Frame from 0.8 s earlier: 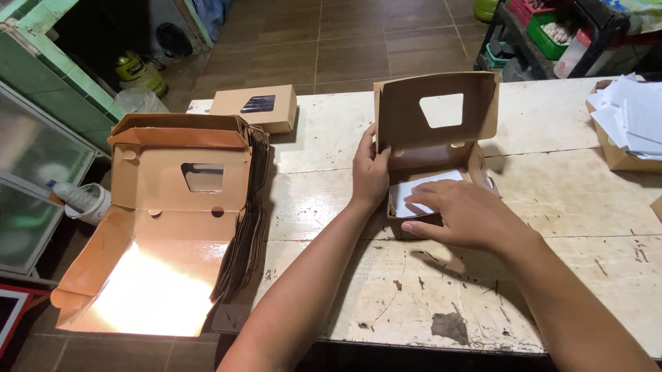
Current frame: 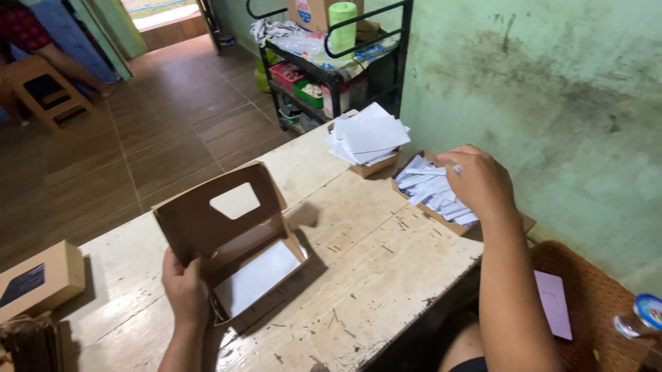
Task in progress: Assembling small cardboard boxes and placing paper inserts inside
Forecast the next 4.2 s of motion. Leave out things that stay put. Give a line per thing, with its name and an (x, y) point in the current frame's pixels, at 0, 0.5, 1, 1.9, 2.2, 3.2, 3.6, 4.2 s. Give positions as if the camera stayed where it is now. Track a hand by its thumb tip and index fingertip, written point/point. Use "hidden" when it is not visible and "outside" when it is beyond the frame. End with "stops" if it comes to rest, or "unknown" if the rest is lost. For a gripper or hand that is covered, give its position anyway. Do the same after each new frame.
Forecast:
brown cardboard box with window lid: (236, 251) (226, 249) (239, 253) (262, 238) (259, 244) (251, 241) (248, 236) (244, 224)
small folded white paper strip: hidden (434, 161) (275, 210) (261, 275) (261, 275) hidden hidden hidden
left hand: (199, 259)/(194, 245) (193, 259)/(190, 250) (197, 271)/(182, 246) (214, 261)/(215, 231) (189, 253)/(166, 227) (185, 250)/(184, 232) (184, 260)/(187, 231) (207, 257)/(194, 221)
right hand: (451, 170)/(440, 163) (447, 169)/(443, 161) (297, 209)/(299, 203) (289, 183)/(302, 169) (299, 190)/(296, 183) (292, 198)/(283, 175) (290, 212)/(277, 204) (292, 224)/(272, 187)

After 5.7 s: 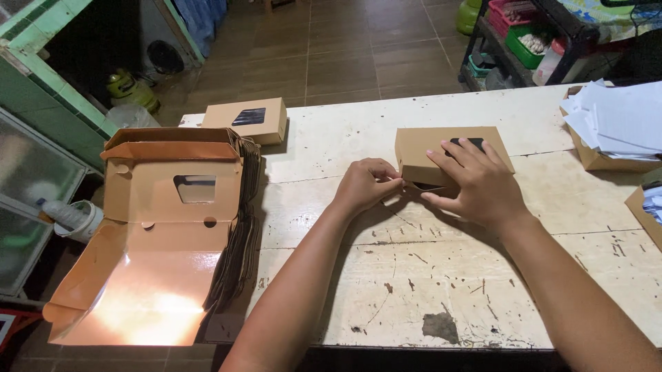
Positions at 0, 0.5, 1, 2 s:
brown cardboard box with window lid: (451, 157) (453, 158) (428, 167) (428, 183)
left hand: (402, 183)/(401, 178) (402, 181)/(399, 176) (393, 165)/(379, 133) (387, 172)/(392, 154)
right hand: (425, 197)/(426, 153) (424, 188)/(426, 154) (421, 191)/(419, 162) (467, 164)/(462, 151)

